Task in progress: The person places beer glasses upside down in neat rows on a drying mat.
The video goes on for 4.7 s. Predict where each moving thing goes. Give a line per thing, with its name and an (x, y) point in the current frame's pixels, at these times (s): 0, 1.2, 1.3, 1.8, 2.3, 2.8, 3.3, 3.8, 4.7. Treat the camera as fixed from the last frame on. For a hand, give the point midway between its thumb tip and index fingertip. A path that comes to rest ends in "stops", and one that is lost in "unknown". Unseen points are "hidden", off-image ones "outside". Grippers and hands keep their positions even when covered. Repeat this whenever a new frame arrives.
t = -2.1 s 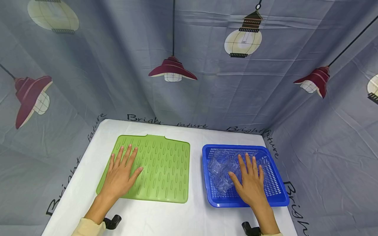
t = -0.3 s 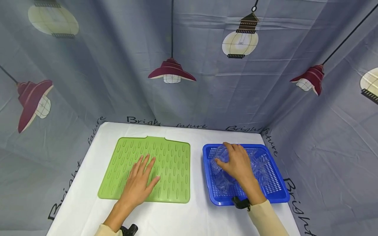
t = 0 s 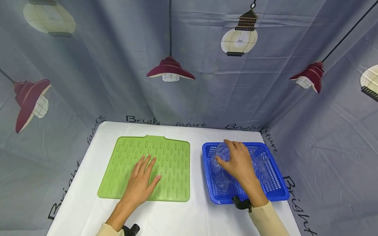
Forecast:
clear glass beer mug: (220, 156) (216, 153) (214, 154) (204, 158) (197, 162) (192, 167) (188, 170) (186, 173) (186, 173)
left hand: (163, 167) (175, 166) (176, 166) (180, 166) (183, 170) (184, 172) (184, 174) (186, 176) (186, 179)
right hand: (225, 150) (221, 147) (219, 148) (207, 152) (201, 157) (195, 161) (190, 165) (187, 170) (189, 170)

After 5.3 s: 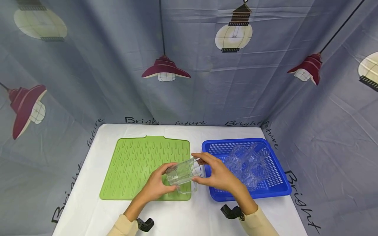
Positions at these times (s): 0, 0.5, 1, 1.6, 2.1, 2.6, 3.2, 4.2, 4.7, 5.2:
clear glass beer mug: (185, 172) (185, 173) (185, 175) (186, 176) (184, 176) (165, 176) (165, 174) (155, 166) (146, 158) (136, 152)
left hand: (182, 176) (179, 177) (178, 178) (177, 176) (176, 174) (173, 172) (172, 171) (160, 164) (150, 155) (139, 147)
right hand: (197, 168) (200, 171) (202, 173) (201, 176) (199, 178) (200, 175) (202, 173) (227, 164) (231, 165) (231, 166)

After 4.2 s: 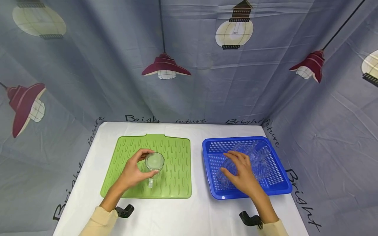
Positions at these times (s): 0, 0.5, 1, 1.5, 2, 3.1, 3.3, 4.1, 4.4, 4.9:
clear glass beer mug: (155, 165) (146, 157) (136, 151) (133, 143) (131, 140) stops
left hand: (160, 163) (150, 153) (139, 145) (136, 138) (134, 135) (130, 132) (129, 132) (120, 135) (117, 146) (121, 161)
right hand: (227, 162) (232, 163) (231, 165) (231, 165) (231, 165) (231, 165) (231, 165) (232, 166) stops

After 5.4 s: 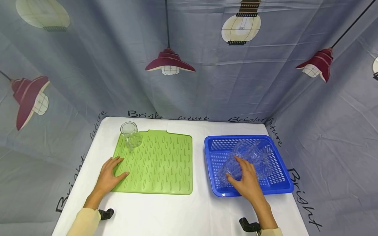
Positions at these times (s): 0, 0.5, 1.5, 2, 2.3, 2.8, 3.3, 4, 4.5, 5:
clear glass beer mug: (230, 168) (231, 168) (234, 166) (234, 165) (232, 163) (228, 161) (224, 158) (219, 155) (213, 153) (205, 152)
right hand: (236, 166) (237, 164) (240, 161) (240, 158) (239, 157) (234, 155) (229, 153) (224, 151) (217, 150) (208, 149)

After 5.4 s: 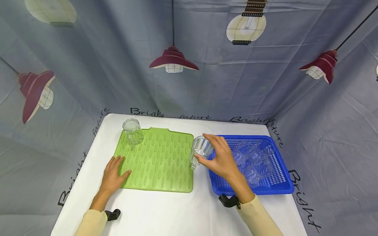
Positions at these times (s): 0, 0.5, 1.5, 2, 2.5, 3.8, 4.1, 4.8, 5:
clear glass beer mug: (201, 149) (197, 149) (189, 149) (183, 154) (179, 158) (178, 162) stops
left hand: (131, 164) (138, 162) (163, 164) (174, 166) (178, 165) (181, 168) (179, 168) (174, 168) (172, 167)
right hand: (204, 146) (200, 145) (191, 146) (185, 150) (180, 154) (181, 158) (184, 157) (192, 158) (193, 158)

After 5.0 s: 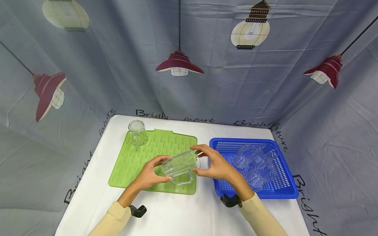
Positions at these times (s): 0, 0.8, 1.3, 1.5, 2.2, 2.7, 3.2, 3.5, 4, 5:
clear glass beer mug: (180, 163) (164, 165) (165, 166) (165, 164) (164, 157) (163, 150) (162, 145) (162, 142) (162, 138) (164, 135)
left hand: (176, 168) (172, 160) (172, 160) (171, 159) (170, 151) (169, 145) (168, 138) (168, 136) (168, 132) (170, 129)
right hand: (196, 159) (203, 157) (203, 156) (204, 156) (217, 155) (231, 154) (246, 150) (248, 147) (249, 147) unknown

